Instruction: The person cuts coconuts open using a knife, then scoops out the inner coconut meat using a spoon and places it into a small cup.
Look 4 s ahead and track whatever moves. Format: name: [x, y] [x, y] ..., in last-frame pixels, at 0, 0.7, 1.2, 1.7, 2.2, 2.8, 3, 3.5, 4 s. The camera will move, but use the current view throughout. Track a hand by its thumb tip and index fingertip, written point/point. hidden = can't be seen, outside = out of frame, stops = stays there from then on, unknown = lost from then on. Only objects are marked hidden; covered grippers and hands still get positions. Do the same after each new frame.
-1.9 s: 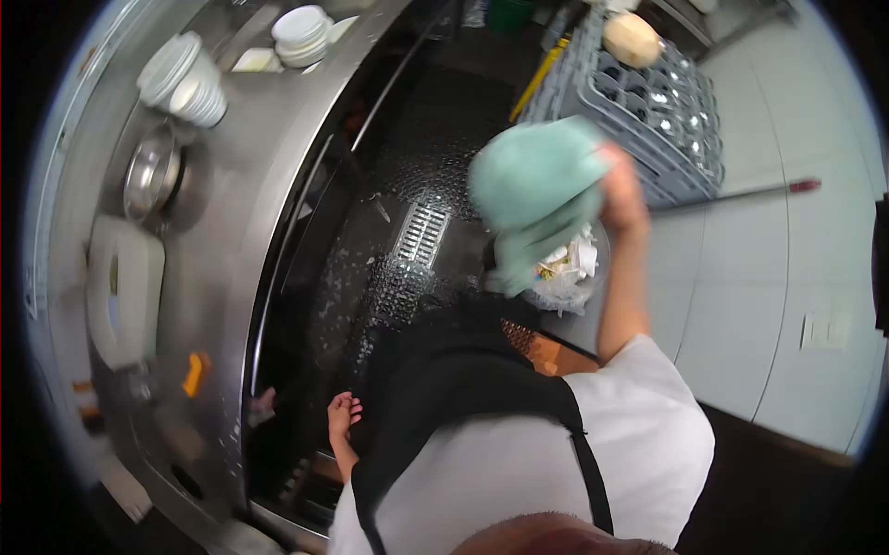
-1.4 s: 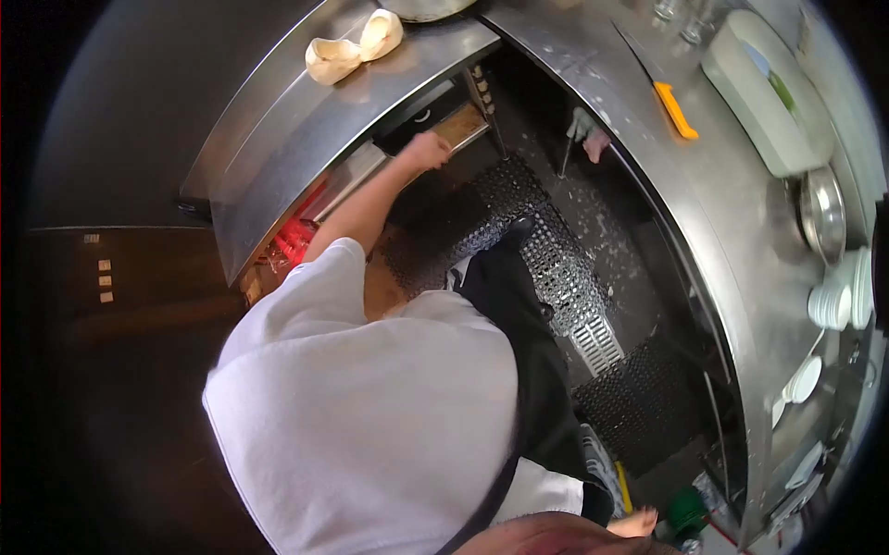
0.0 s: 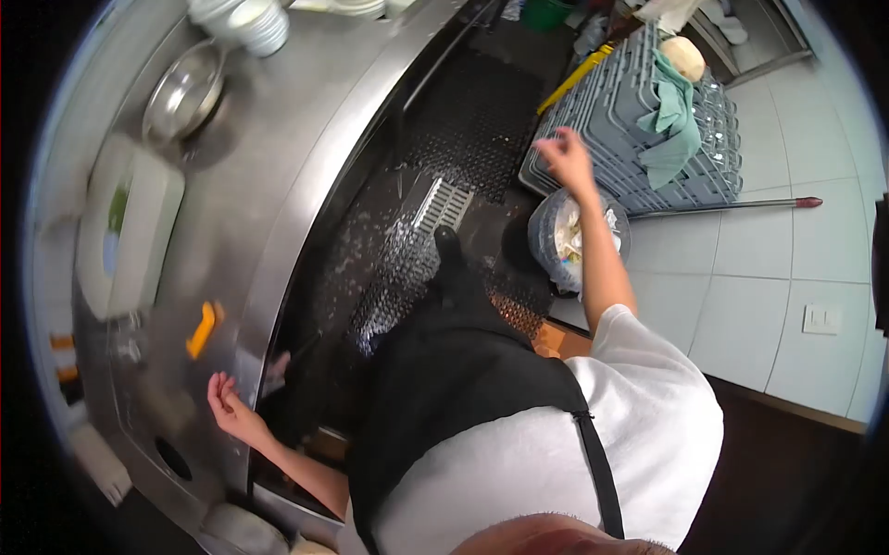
peeled young coconut: [681, 60] [687, 63] [678, 57] [683, 57] [637, 5] [288, 384] [252, 452] [232, 474] [229, 478]
left hand: [226, 392]/[216, 374] [360, 153]/[360, 149] [416, 127]/[417, 123] [398, 145]/[396, 140] [477, 111]/[469, 95] [298, 421]/[275, 413] [270, 470]/[253, 486] [243, 495]/[237, 501] [224, 508]/[221, 502]
right hand: [541, 142]/[558, 130] [695, 48]/[691, 64] [690, 52]/[682, 56] [702, 59]/[692, 57] [668, 24]/[645, 2] [312, 379]/[264, 360] [271, 431]/[241, 423] [236, 469]/[203, 451] [213, 465]/[241, 465]

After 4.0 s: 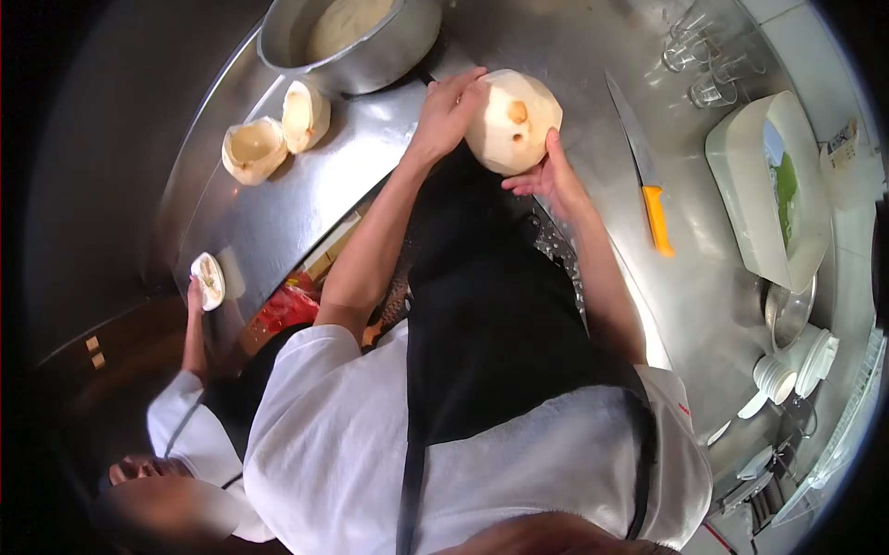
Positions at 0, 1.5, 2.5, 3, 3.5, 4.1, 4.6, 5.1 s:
peeled young coconut: [513, 122] [536, 120] [518, 132] [519, 134] [513, 126] stops
large knife with yellow-orange handle: [647, 178] [649, 179] [635, 166] [601, 196] [603, 235] [558, 201] [541, 209] [546, 228]
left hand: [482, 86]/[483, 71] [532, 113]/[529, 63] [515, 125]/[471, 76] [499, 126]/[457, 89] [434, 196]/[426, 169] [421, 273]/[418, 257] [425, 276]/[424, 259] [415, 270]/[414, 254]
right hand: [554, 131]/[515, 147] [635, 191]/[656, 184] [612, 216]/[629, 213] [560, 271]/[576, 256] [533, 308]/[561, 290] [498, 278]/[526, 265] [482, 292]/[504, 282] [471, 319]/[488, 298]

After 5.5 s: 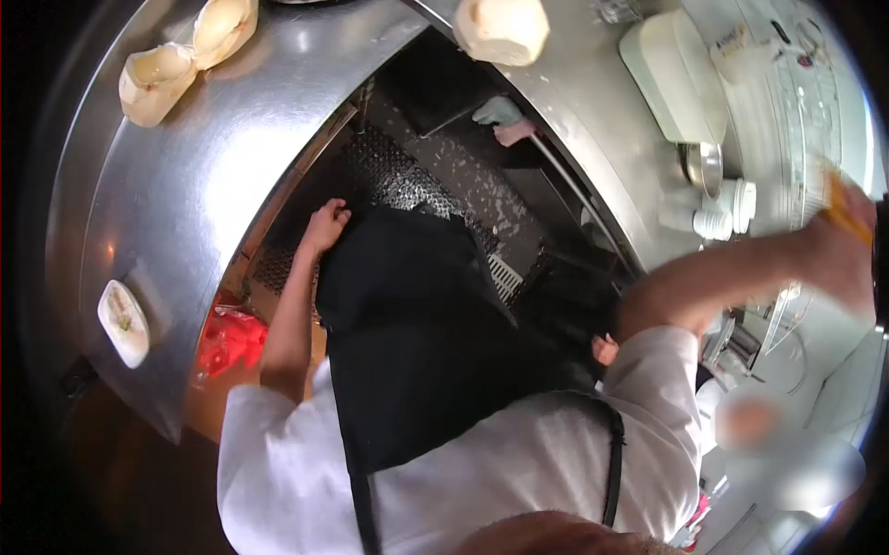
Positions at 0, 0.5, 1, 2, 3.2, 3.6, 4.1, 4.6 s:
peeled young coconut: [500, 28] [500, 28] [511, 15] [572, 46] [527, 39] [527, 32] [524, 42] [515, 41]
large knife with yellow-orange handle: [842, 198] [498, 45] [517, 61] [579, 82] [546, 75] [588, 55] [587, 55] [573, 42]
left hand: [345, 213]/[343, 203] [455, 77]/[443, 48] [546, 24]/outside [622, 60]/[612, 35] outside outside [514, 36]/[486, 13] [444, 86]/[444, 59]
right hand: [744, 116]/[752, 109] [488, 72]/[506, 64] [497, 74]/[516, 65] [568, 78]/[569, 80] [520, 115]/[543, 97] [585, 72]/[578, 75] [569, 73]/[565, 83] [543, 81]/[560, 77]

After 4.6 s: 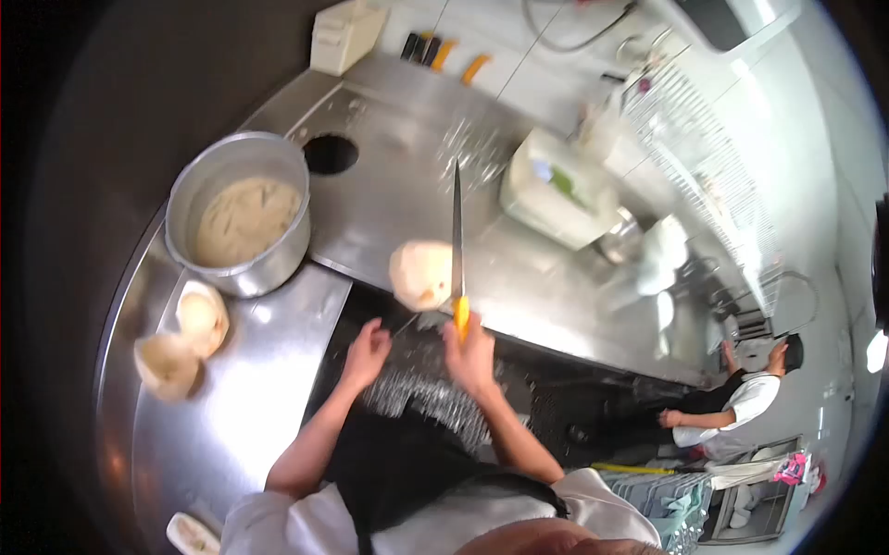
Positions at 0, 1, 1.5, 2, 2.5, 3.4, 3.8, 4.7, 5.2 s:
peeled young coconut: [424, 275] [424, 275] [424, 275] [411, 268] [395, 261] [391, 258] [388, 254] [390, 264] [383, 265]
large knife with yellow-orange handle: [460, 277] [675, 289] [445, 287] [462, 242] [452, 256] [452, 261] [440, 234] [447, 250] [475, 263]
left hand: [390, 340]/[380, 316] [356, 401]/[354, 382] [402, 340]/[377, 310] [412, 281]/[383, 247] [392, 287]/[358, 242] [382, 272]/[351, 239] [387, 270]/[353, 236] [380, 259]/[347, 239] [320, 305]/[326, 297]
right hand: [452, 324]/[463, 309] [523, 300]/[526, 292] [432, 326]/[439, 327] [444, 279]/[448, 270] [439, 293]/[443, 285] [436, 302]/[439, 297] [422, 270]/[430, 266] [432, 284]/[441, 281] [449, 300]/[454, 296]

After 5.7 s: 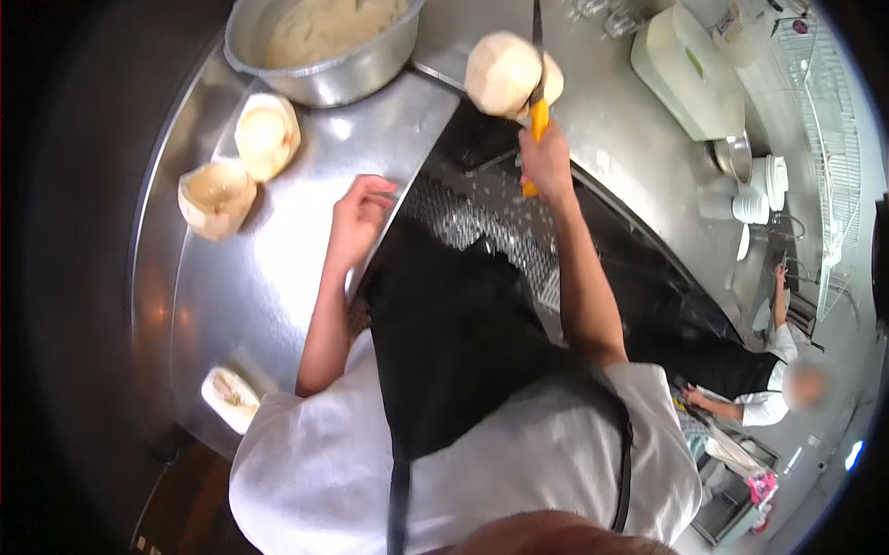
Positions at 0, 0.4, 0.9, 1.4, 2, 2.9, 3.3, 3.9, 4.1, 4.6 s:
peeled young coconut: [511, 76] [519, 77] [529, 70] [507, 73] [515, 95] [372, 150] [370, 153] [357, 147] stops
large knife with yellow-orange handle: [538, 97] [546, 95] [596, 117] [603, 107] stops
left hand: [381, 195]/[388, 183] [520, 110]/[502, 42] [533, 84]/[508, 27] [507, 70]/[470, 36] [445, 77]/[459, 73] [312, 212]/[302, 196] [309, 216]/[302, 200] [355, 268]/[347, 256] [410, 266]/[403, 254] [550, 258]/[549, 257]
right hand: [519, 139]/[529, 134] [541, 121]/[543, 128] [598, 142]/[614, 139] [540, 82]/[535, 34] [594, 86]/[561, 79] [447, 132]/[453, 90] [481, 367]/[453, 345] [567, 505]/[561, 505] [617, 454]/[624, 449] [720, 298]/[721, 288]

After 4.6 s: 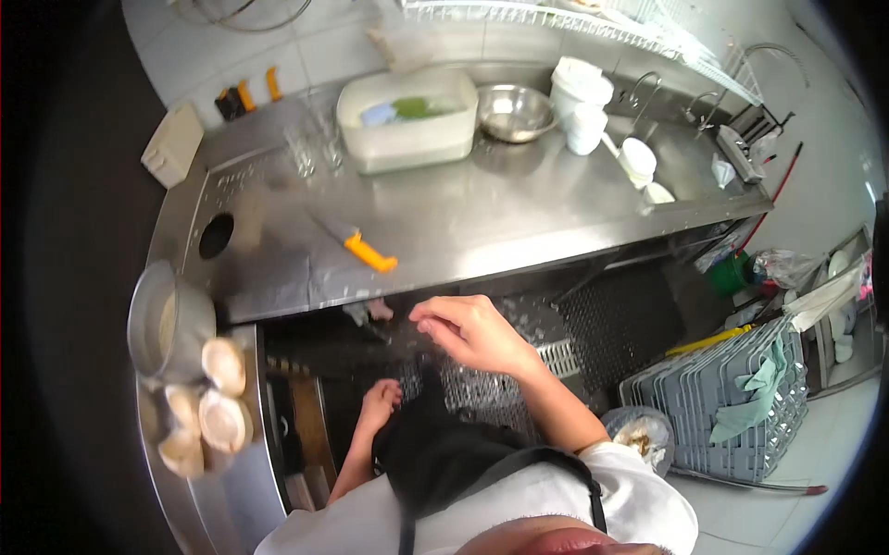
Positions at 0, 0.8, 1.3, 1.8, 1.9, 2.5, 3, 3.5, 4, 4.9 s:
small white cup: hidden hidden hidden hidden hidden [500, 131] [294, 449] [225, 493] [225, 493] hidden
left hand: [391, 387]/[396, 385] [385, 382]/[384, 382] [449, 385]/[446, 384] [461, 385]/[459, 387] [461, 382]/[460, 385] [418, 310]/[394, 299] [294, 442]/[275, 457] [267, 491]/[262, 525] [552, 431]/[549, 424] outside
right hand: [427, 323]/[419, 314] [641, 87]/[637, 82] [659, 39]/[675, 39] [654, 28]/[670, 33] [658, 22]/[677, 28] [523, 124]/[495, 124] [354, 402]/[361, 406] [316, 402]/[322, 403] [422, 520]/[425, 523] outside

